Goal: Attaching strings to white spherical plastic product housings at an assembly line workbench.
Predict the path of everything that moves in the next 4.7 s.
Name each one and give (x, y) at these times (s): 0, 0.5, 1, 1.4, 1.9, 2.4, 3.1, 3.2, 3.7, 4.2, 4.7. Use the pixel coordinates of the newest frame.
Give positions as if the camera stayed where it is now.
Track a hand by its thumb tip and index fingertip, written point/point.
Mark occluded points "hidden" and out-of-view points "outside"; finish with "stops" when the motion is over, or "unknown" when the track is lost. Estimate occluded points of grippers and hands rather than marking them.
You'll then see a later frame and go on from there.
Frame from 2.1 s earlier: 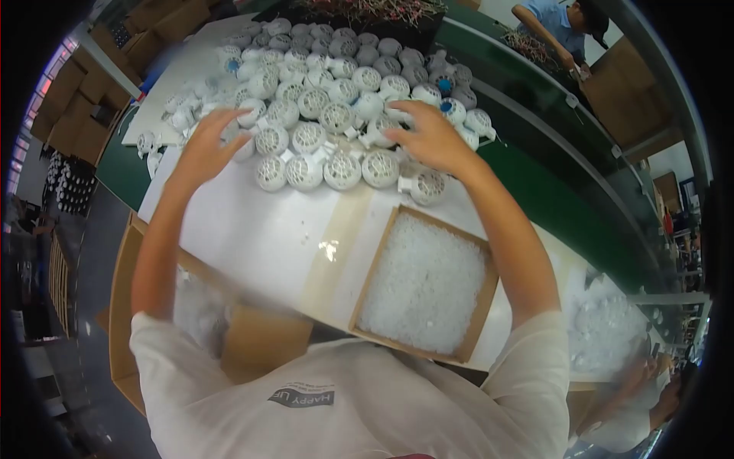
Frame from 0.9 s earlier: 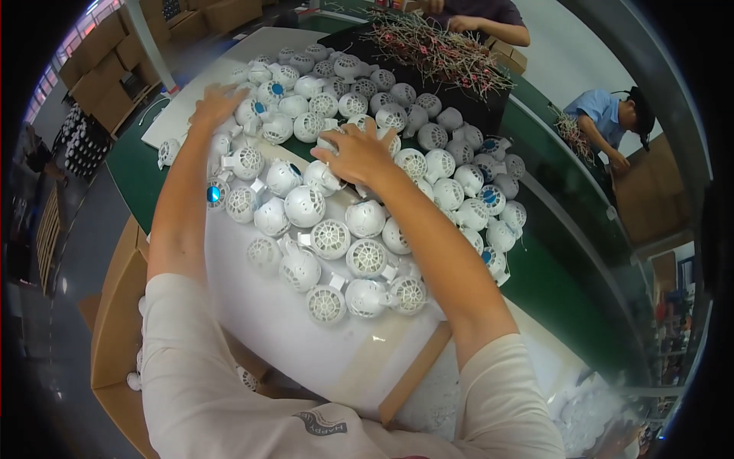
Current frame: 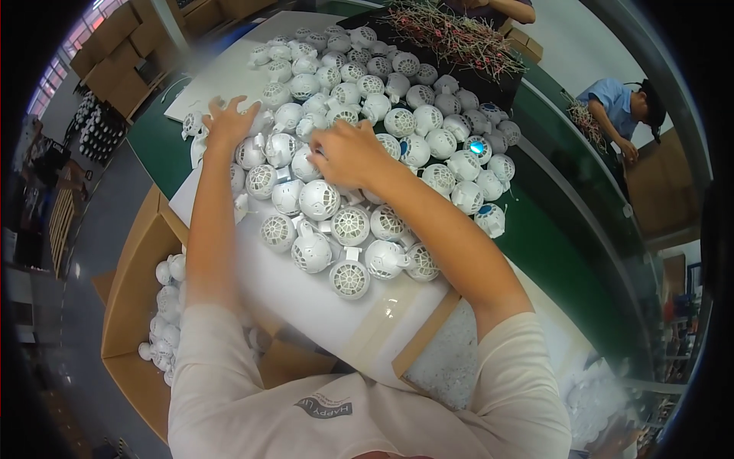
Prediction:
white spherical housing with wires: (460, 245) (460, 245) (460, 245) (460, 245) (460, 245) (460, 245) (508, 220) (478, 224) (444, 334) (418, 330) (436, 342)
pile of white spherical housings: (338, 161) (366, 177) (361, 201) (360, 206) (387, 224) (411, 234) (422, 223) stops
left hand: (254, 108)/(242, 102) (283, 133)/(267, 135) (257, 208)/(246, 189) (267, 253)/(259, 233) (442, 234)/(437, 211) (481, 261)/(481, 244) (573, 307)/(580, 286) (576, 322)/(579, 296) (556, 373)/(557, 348) (551, 372)/(552, 363) (556, 377)/(567, 355)
right hand: (320, 162)/(317, 144) (351, 182)/(343, 156) (401, 205)/(403, 179) (421, 230)/(422, 205) (485, 261)/(492, 234) (548, 307)/(548, 292) (530, 378)/(532, 375) (532, 379)/(535, 374) (561, 371)/(567, 362) (561, 377)/(567, 369) (554, 377)/(560, 368)

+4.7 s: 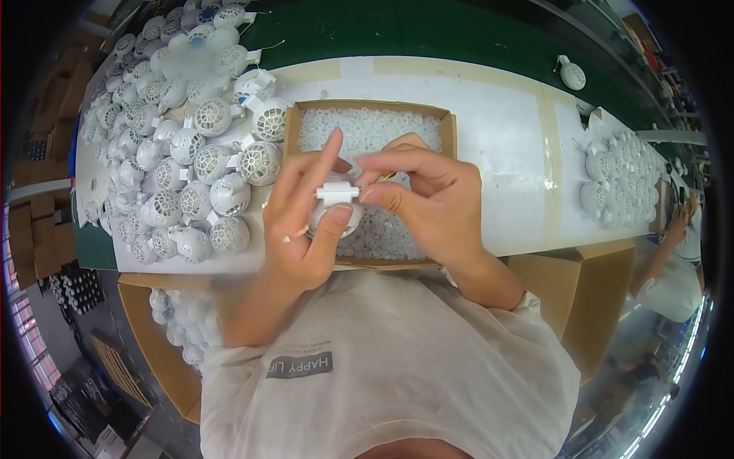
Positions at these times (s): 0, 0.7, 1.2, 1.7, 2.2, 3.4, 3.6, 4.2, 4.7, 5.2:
white spherical housing with wires: (336, 210) (336, 230) (341, 224) (288, 234) (328, 227) (317, 228) (331, 250) (310, 294) (166, 348) hidden
left hand: (353, 200)/(341, 136) (341, 206)/(351, 158) (337, 199)/(347, 157) (234, 267)/(266, 174) (299, 219)/(323, 191) (327, 244)/(321, 173) (325, 259)/(316, 179) (288, 299)/(315, 278) (171, 356)/(152, 333) (166, 283)/(139, 261)
right hand: (360, 198)/(356, 172) (364, 194)/(360, 197) (367, 183)/(355, 187) (386, 208)/(380, 201) (367, 217)/(365, 202) (340, 231)/(343, 216) (338, 255)/(341, 243) (320, 284)/(317, 299) (297, 271)/(286, 255) (346, 235)/(349, 230)

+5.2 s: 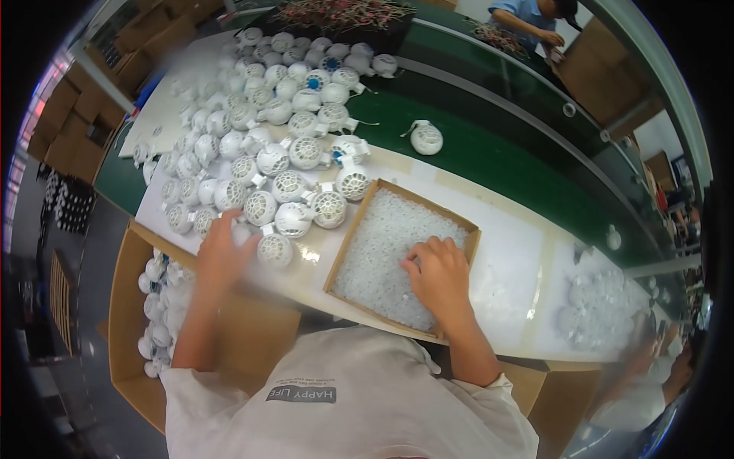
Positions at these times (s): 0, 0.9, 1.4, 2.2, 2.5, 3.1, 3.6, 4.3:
white spherical housing with wires: (239, 233) (365, 243) (380, 247) (388, 258) (394, 279) (399, 311) (395, 287) (371, 247)
left hand: (248, 239)/(236, 208) (413, 218)/(416, 223) (433, 226)/(435, 227) (438, 262)/(444, 225) (434, 288)/(453, 224) (454, 250)/(472, 247) (444, 236)/(450, 213) (389, 213)/(402, 218)
right hand: (411, 262)/(416, 258) (438, 263)/(438, 260) (452, 247)/(457, 238) (443, 251)/(445, 243) (436, 260)/(437, 250) (453, 266)/(456, 261) (456, 241)/(455, 235) (439, 246)/(438, 243)

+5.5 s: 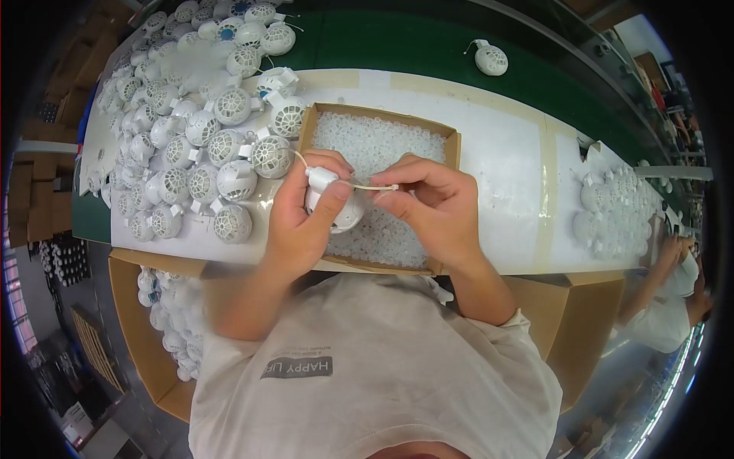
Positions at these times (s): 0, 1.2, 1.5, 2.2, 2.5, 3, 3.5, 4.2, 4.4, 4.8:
white spherical housing with wires: (335, 203) (335, 251) (221, 314) hidden hidden hidden hidden hidden hidden hidden
white spherical housing with wires: (233, 224) (233, 224) (233, 224) (231, 217) (199, 237) (323, 213) (325, 222) (327, 219) (336, 228) (340, 230)
left hand: (346, 186)/(347, 173) (332, 231)/(334, 193) (216, 313)/(214, 272) (213, 245)/(179, 204) (178, 273)/(151, 221) (303, 189)/(326, 144) (341, 198)/(363, 158) (359, 201)/(367, 166) (371, 213)/(381, 179) (372, 222)/(389, 175)
right hand: (374, 203)/(374, 178) (352, 226)/(350, 211) (288, 263)/(281, 246) (363, 218)/(368, 213) (375, 209)/(379, 207) (406, 190)/(400, 175) (405, 188)/(389, 167) (412, 162)/(402, 142) (406, 163)/(397, 154) (394, 196)/(387, 184)

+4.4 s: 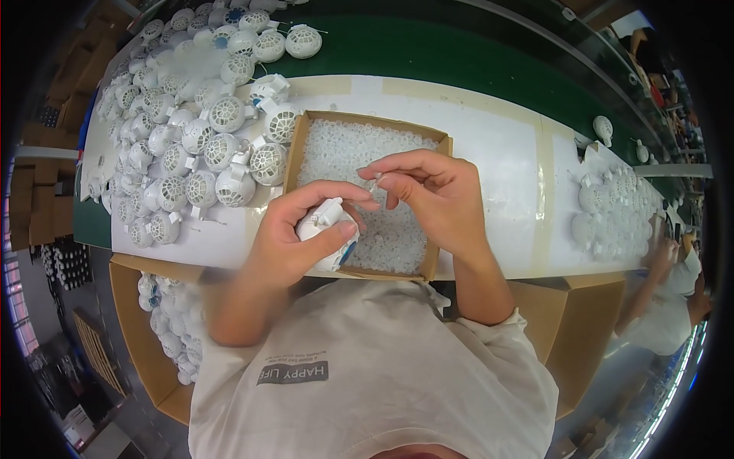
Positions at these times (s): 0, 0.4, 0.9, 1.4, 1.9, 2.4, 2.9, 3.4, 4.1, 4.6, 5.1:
white spherical housing with wires: (328, 236) (329, 240) (345, 253) (349, 274) (359, 263) (304, 221) (322, 230) (323, 220) (346, 232) (338, 256) (168, 320)
left hand: (349, 227)/(360, 192) (346, 237)/(365, 189) (362, 257)/(378, 186) (334, 221)/(391, 188) (351, 208)/(389, 179) (285, 223)/(285, 168) (335, 246)/(336, 198) (336, 237)/(342, 188) (365, 252)/(335, 171) (344, 286)/(307, 192) (167, 343)/(142, 302)
right hand: (386, 175)/(376, 166) (372, 210)/(365, 197) (373, 231)/(369, 219) (382, 234)/(383, 232) (394, 237)/(394, 225) (380, 199)/(378, 195) (378, 195)/(374, 185) (374, 187)/(366, 171) (351, 214)/(354, 202) (338, 236)/(336, 227) (292, 249)/(289, 240)

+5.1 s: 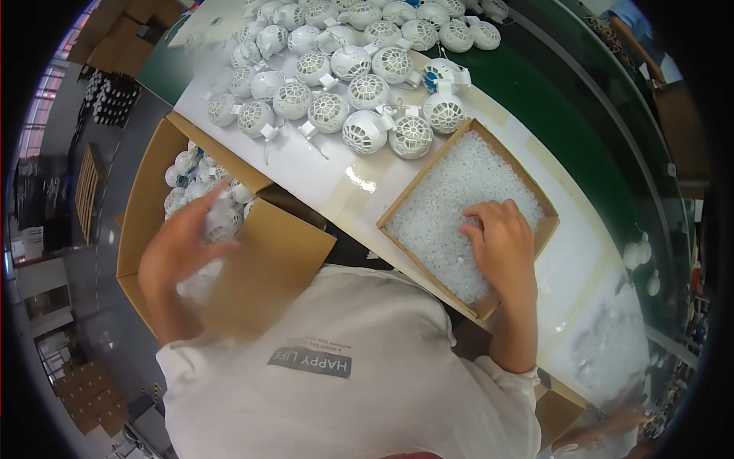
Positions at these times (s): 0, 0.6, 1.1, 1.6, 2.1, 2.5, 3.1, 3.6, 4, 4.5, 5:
white spherical housing with wires: (256, 118) (273, 125) (397, 188) (468, 209) (463, 204) (470, 230) (473, 247) (467, 274) (477, 260) (476, 258) (419, 205)
left hand: (233, 246)/(231, 180) (328, 139)/(353, 114) (535, 210)/(535, 196) (583, 221)/(581, 218) (569, 209)/(566, 203) (571, 255)/(581, 217) (576, 287)/(576, 207) (571, 267)/(566, 219) (552, 310)/(593, 205) (555, 289)/(591, 218) (509, 201)/(511, 174)
right hand: (469, 227)/(474, 218) (571, 257)/(572, 260) (571, 254)/(577, 245) (572, 249)/(581, 238) (584, 241)/(590, 231) (571, 239)/(582, 229) (563, 260)/(569, 248) (557, 259)/(566, 256) (546, 267)/(557, 244) (559, 266)/(567, 245) (530, 226)/(532, 225)

